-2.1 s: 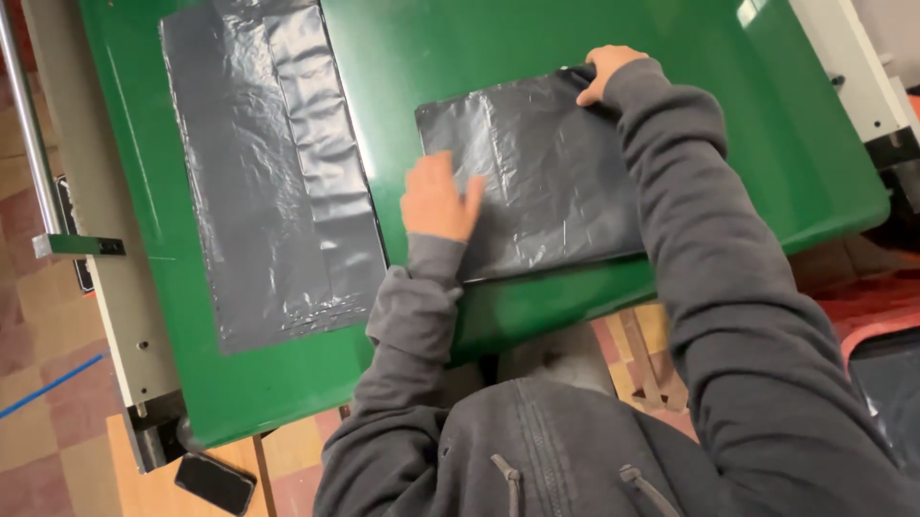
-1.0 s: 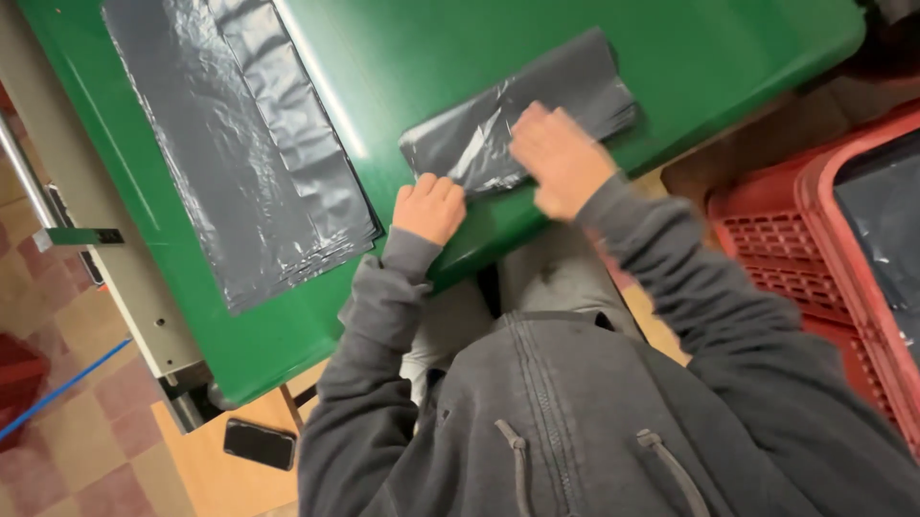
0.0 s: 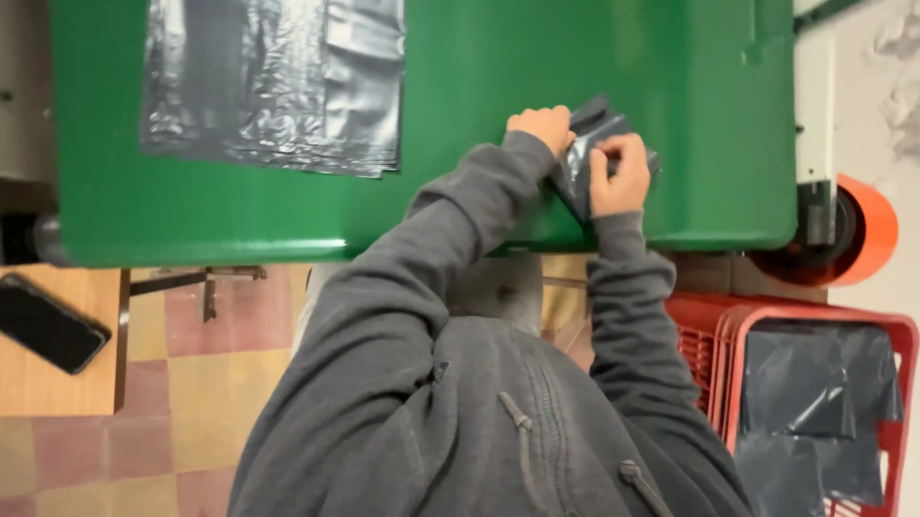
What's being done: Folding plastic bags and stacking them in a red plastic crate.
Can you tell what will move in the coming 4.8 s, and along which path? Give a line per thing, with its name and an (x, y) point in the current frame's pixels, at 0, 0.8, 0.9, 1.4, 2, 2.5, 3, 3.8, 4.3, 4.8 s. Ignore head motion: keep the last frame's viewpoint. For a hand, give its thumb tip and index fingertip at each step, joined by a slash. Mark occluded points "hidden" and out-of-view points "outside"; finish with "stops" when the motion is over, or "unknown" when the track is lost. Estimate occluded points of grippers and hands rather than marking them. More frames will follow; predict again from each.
dark gray plastic bag: (597, 158) (542, 168) stops
shiny gray plastic bag: (273, 72) (273, 72) (273, 72) (273, 72) (258, 40) (273, 116) (332, 41) (325, 64) (310, 90) (351, 115)
left hand: (569, 133)/(554, 128) (280, 153)/(251, 70) (276, 150)/(243, 66) (268, 147)/(229, 77) (263, 103)/(243, 90) (170, 237)/(173, 214) outside/(211, 2) outside (214, 138)/(194, 88) (316, 94)/(310, 133)
right hand: (593, 149)/(600, 149) (424, 158)/(450, 103) (341, 171)/(349, 97) (296, 118)/(294, 102) (315, 126)/(311, 111) (390, 254)/(377, 241) outside (386, 29)/(380, 16) (400, 144)/(383, 133) (346, 198)/(328, 169)

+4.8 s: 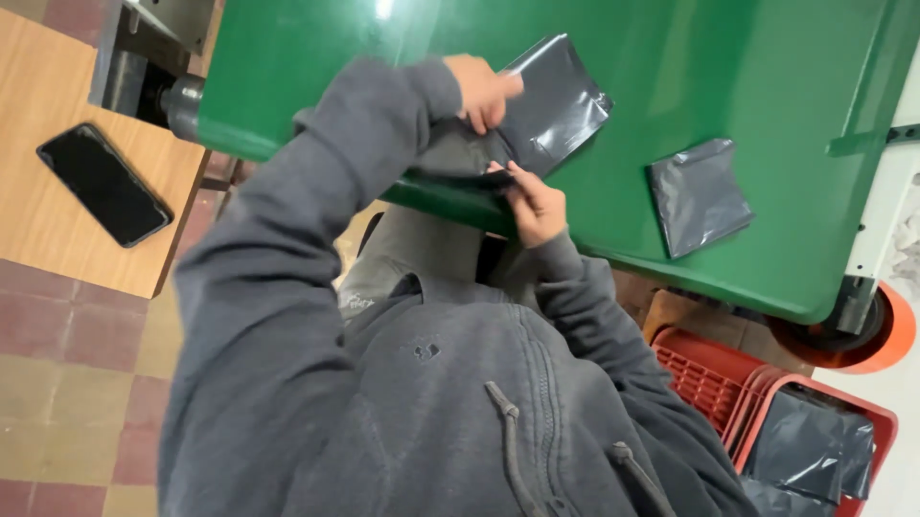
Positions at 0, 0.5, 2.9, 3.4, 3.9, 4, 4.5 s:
dark gray plastic bag: (699, 197) (699, 197) outside (776, 515) hidden hidden hidden
shiny gray plastic bag: (532, 115) (658, 129) outside outside hidden hidden hidden
left hand: (516, 89)/(491, 125) (522, 86)/(509, 60) (759, 296)/(762, 292) (719, 289)/(723, 280) (699, 303)/(699, 295) (673, 305)/(671, 299) (518, 259)/(518, 256)
right hand: (514, 195)/(507, 164) (560, 169)/(560, 158) outside outside (905, 514)/(914, 515) (859, 459)/(859, 449) (698, 289)/(690, 284)

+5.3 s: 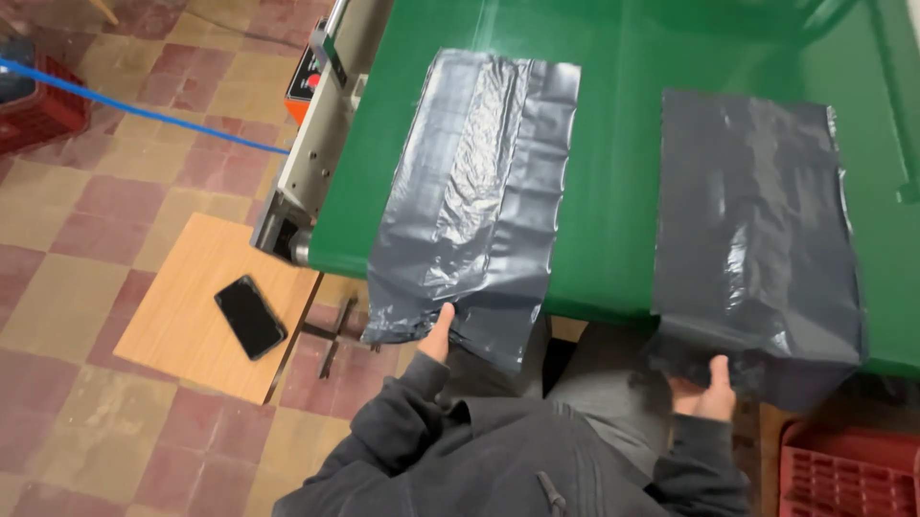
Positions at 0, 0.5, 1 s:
shiny gray plastic bag: (477, 208) (474, 247) (488, 280)
dark gray plastic bag: (755, 244) (712, 277) (712, 277)
left hand: (446, 310)/(452, 319) (463, 370)/(450, 354) (373, 298)/(382, 295)
right hand: (718, 359)/(701, 351) (539, 336)/(536, 324) (550, 335)/(556, 329)

